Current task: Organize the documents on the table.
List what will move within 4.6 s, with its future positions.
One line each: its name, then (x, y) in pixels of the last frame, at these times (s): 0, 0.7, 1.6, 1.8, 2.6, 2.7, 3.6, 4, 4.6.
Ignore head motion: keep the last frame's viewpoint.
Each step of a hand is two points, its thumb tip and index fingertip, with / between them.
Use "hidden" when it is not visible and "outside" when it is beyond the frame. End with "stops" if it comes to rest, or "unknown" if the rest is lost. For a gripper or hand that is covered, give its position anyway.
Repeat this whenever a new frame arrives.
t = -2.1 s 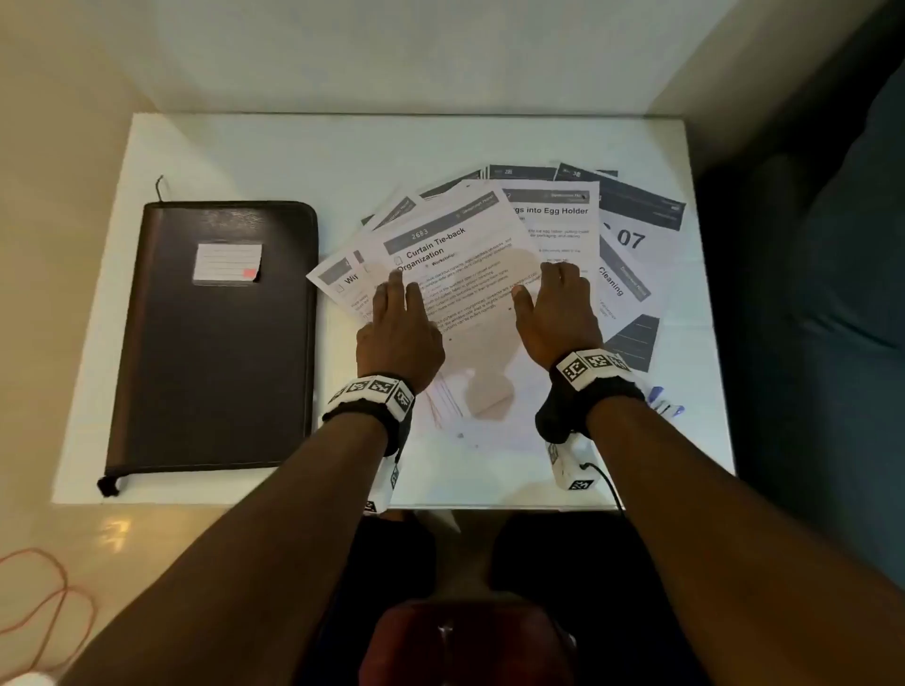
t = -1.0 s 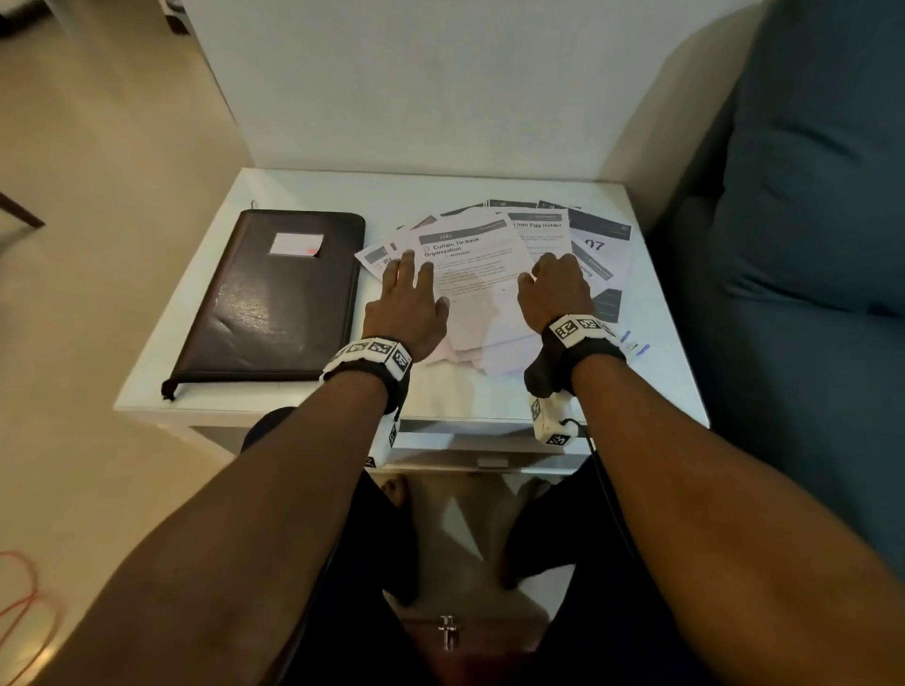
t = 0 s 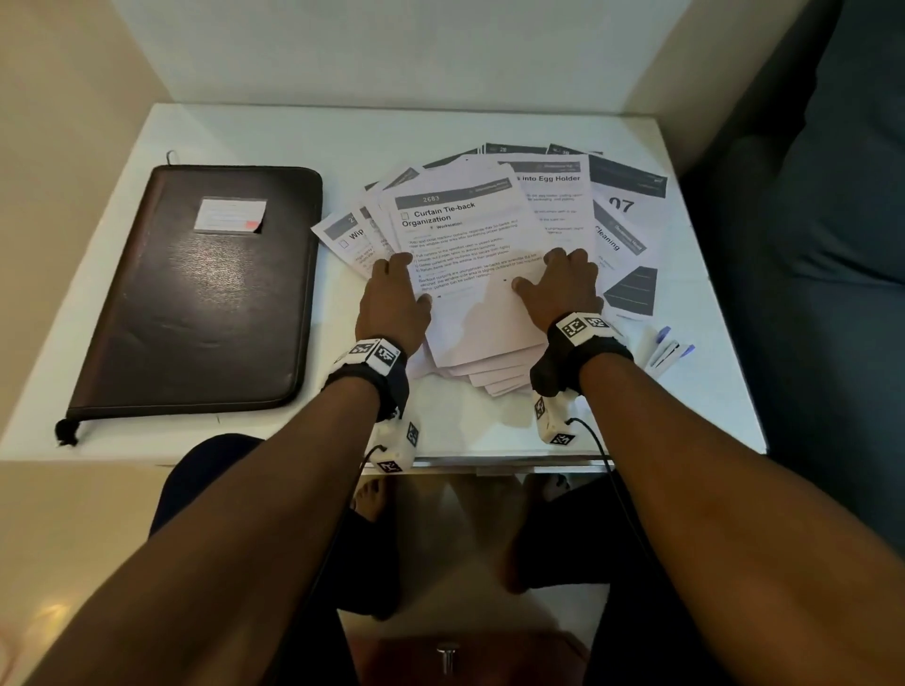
Curtain Tie-back Organization sheet: (467, 265) (471, 264) (459, 302) (441, 311) (348, 290) (369, 296) (369, 294) (394, 282) (350, 289)
Mouthwash Refill sheet: hidden hidden hidden hidden (478, 285) (491, 283) (482, 254) (470, 222) (426, 257)
left hand: (428, 296)/(406, 261) (414, 288)/(412, 280) (396, 290)/(402, 266) (371, 292)/(376, 275) (292, 287)/(294, 272) (307, 287)/(311, 273) (331, 289)/(336, 271) (345, 294)/(347, 274) (308, 296)/(309, 286)
right hand: (518, 280)/(549, 263) (529, 267)/(564, 247) (527, 266)/(518, 269) (537, 262)/(526, 271) (499, 302)/(524, 273) (512, 295)/(527, 274) (528, 277)/(521, 266) (487, 294)/(477, 275) (497, 281)/(514, 284)

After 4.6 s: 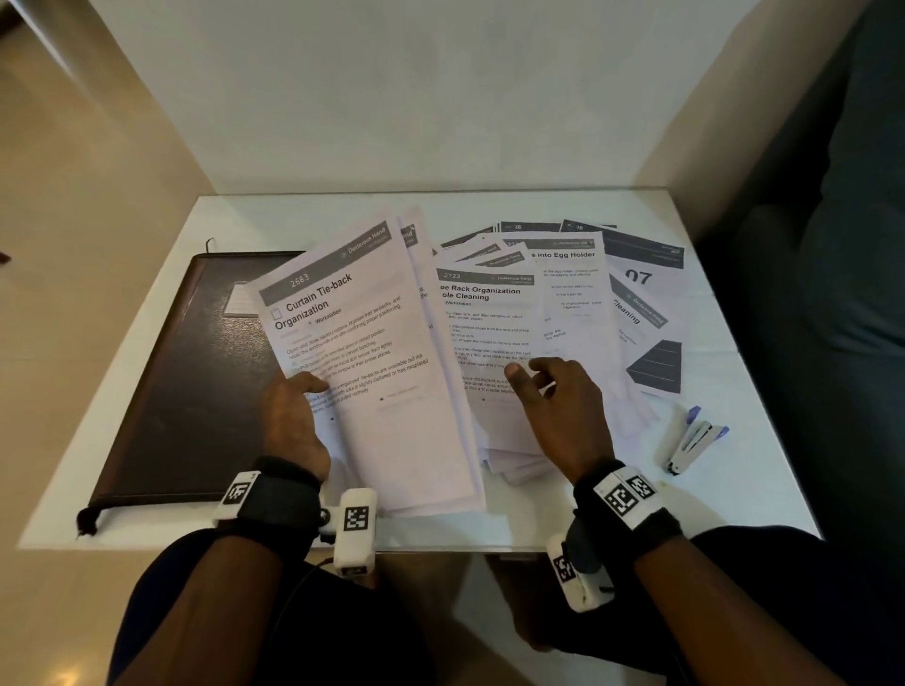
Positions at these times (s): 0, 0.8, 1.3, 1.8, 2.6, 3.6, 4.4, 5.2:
Curtain Tie-back Organization sheet: (368, 368) (410, 382) (426, 389) (425, 403) (435, 400) (410, 372) (442, 315) (403, 319)
Mouthwash Refill sheet: (441, 339) (488, 356) (364, 301) (387, 317) (401, 314) (480, 286) hidden hidden
Shoe Rack Organization sheet: (495, 354) (525, 339) (576, 265) (628, 216) (606, 220) (511, 306) hidden hidden
left hand: (325, 382)/(326, 371) (359, 388)/(338, 353) (363, 383)/(359, 343) (357, 380)/(365, 364) (361, 392)/(368, 381) (351, 383)/(352, 365) (355, 329)/(344, 305) (339, 355)/(320, 322)
right hand: (513, 367)/(531, 365) (563, 370)/(557, 365) (634, 332)/(635, 307) (645, 313)/(658, 288) (620, 318)/(631, 292) (528, 377)/(521, 356) (511, 364)/(506, 339) (487, 374)/(476, 365)

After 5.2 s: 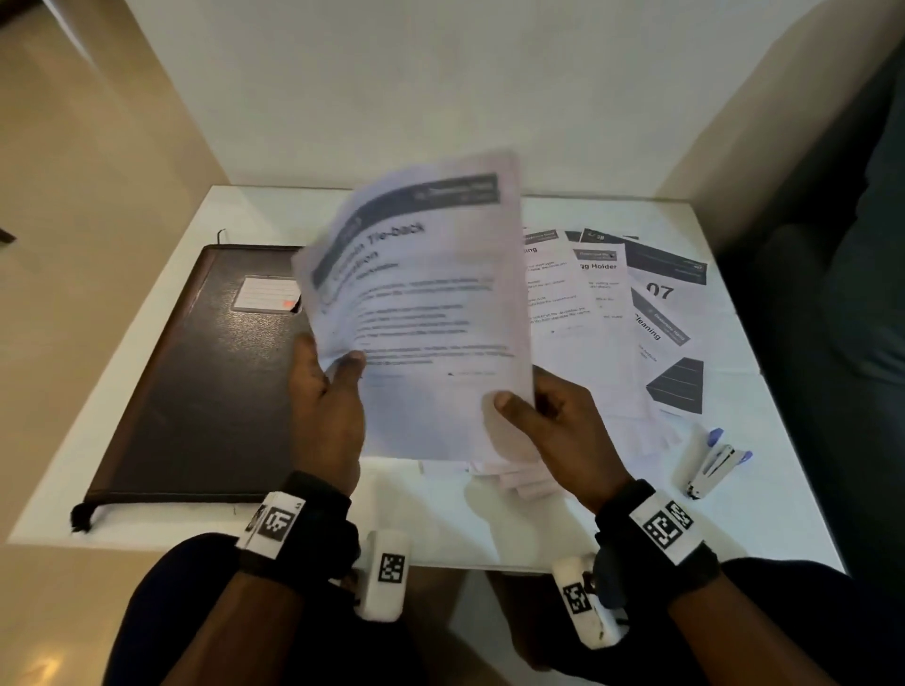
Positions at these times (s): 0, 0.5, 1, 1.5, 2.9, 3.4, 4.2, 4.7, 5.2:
Curtain Tie-back Organization sheet: (424, 325) (375, 359) (384, 364) (364, 358) (381, 354) (369, 351) (372, 349) (369, 362) (364, 360)
Dishwasher Loading sheet: (559, 311) (559, 311) (537, 326) (554, 303) hidden hidden hidden hidden hidden
Return Dining Chairs sheet: hidden hidden hidden (472, 351) (472, 351) (516, 352) (505, 328) (453, 389) (408, 360)
left hand: (355, 359)/(337, 324) (335, 385)/(332, 371) (336, 385)/(333, 370) (332, 380)/(335, 372) (348, 373)/(354, 360) (349, 374)/(356, 351) (357, 375)/(363, 348) (354, 374)/(362, 348) (358, 371)/(369, 363)
right hand: (510, 387)/(498, 377) (579, 345)/(610, 326) (567, 373)/(621, 336) (629, 330)/(618, 329) (580, 334)/(575, 330) (554, 373)/(605, 332) (578, 351)/(566, 331) (479, 398)/(475, 366) (446, 411)/(436, 399)

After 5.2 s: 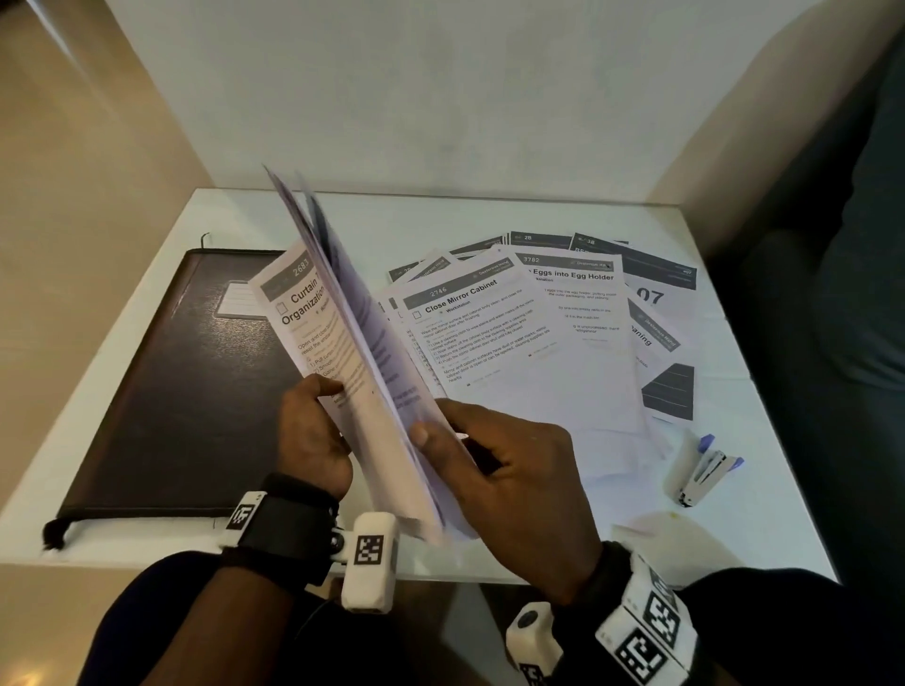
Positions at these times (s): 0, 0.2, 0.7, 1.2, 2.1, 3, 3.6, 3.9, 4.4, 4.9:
Curtain Tie-back Organization sheet: (351, 368) (362, 356) (353, 352) (351, 354) (349, 362) (449, 286) (462, 320) (448, 317) (308, 309) (299, 317)
Return Dining Chairs sheet: (396, 368) (433, 363) hidden hidden hidden hidden hidden hidden hidden hidden
Close Mirror Cabinet sheet: (488, 339) (488, 339) (494, 357) (505, 349) (419, 369) hidden hidden hidden hidden hidden
left hand: (344, 380)/(355, 372) (342, 384)/(347, 356) (339, 384)/(348, 352) (336, 383)/(346, 354) (337, 387)/(342, 359) (366, 341)/(336, 296) (410, 370)/(382, 319) (397, 356)/(373, 318) (287, 350)/(281, 337) (292, 357)/(281, 330)
right hand: (433, 425)/(422, 411) (517, 353)/(484, 369) (552, 377)/(595, 347) (566, 360)/(581, 355) (472, 418)/(461, 382) (534, 364)/(538, 341) (525, 379)/(524, 373) (512, 378)/(510, 380) (551, 348)/(575, 330) (530, 389)/(577, 343)

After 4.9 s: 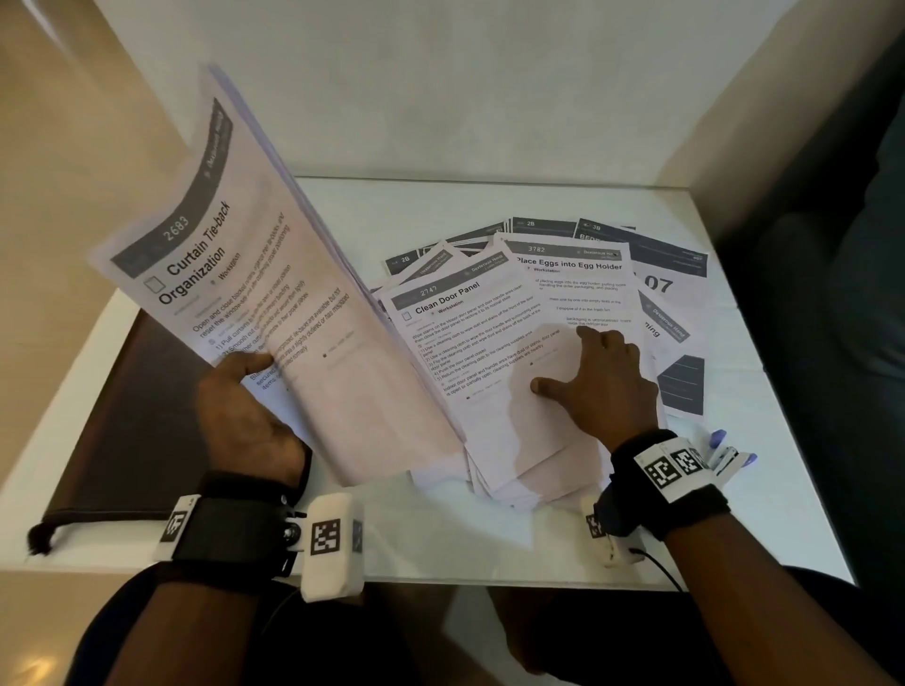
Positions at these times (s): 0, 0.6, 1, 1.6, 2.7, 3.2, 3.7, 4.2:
Curtain Tie-back Organization sheet: (290, 311) (297, 309) (296, 309) (343, 340) hidden hidden hidden (374, 342)
Clean Door Panel sheet: (488, 361) (487, 362) (484, 344) (444, 283) (351, 374) (417, 367) (456, 363) (486, 360)
left hand: (283, 353)/(270, 325) (281, 350)/(272, 321) (282, 354)/(288, 326) (328, 358)/(327, 336) unknown
right hand: (535, 383)/(584, 334) (548, 369)/(582, 339) (547, 351)/(541, 335) (512, 371)/(511, 335) (417, 461)/(403, 409) (379, 537)/(374, 408) (490, 361)/(493, 335) (525, 382)/(569, 333)

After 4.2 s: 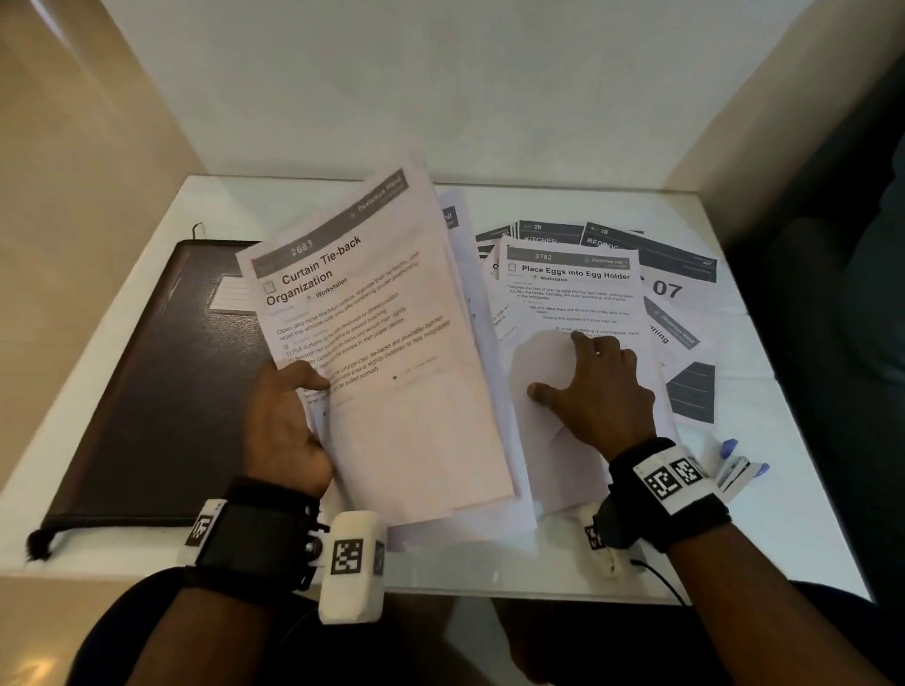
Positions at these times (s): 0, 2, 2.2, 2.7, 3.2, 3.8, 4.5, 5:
Curtain Tie-back Organization sheet: (379, 347) hidden hidden hidden (406, 384) (417, 384) (415, 377) (421, 365)
Place Eggs into Egg Holder sheet: (573, 322) (573, 322) (573, 322) (573, 322) (582, 339) (586, 296) (589, 328) (609, 313)

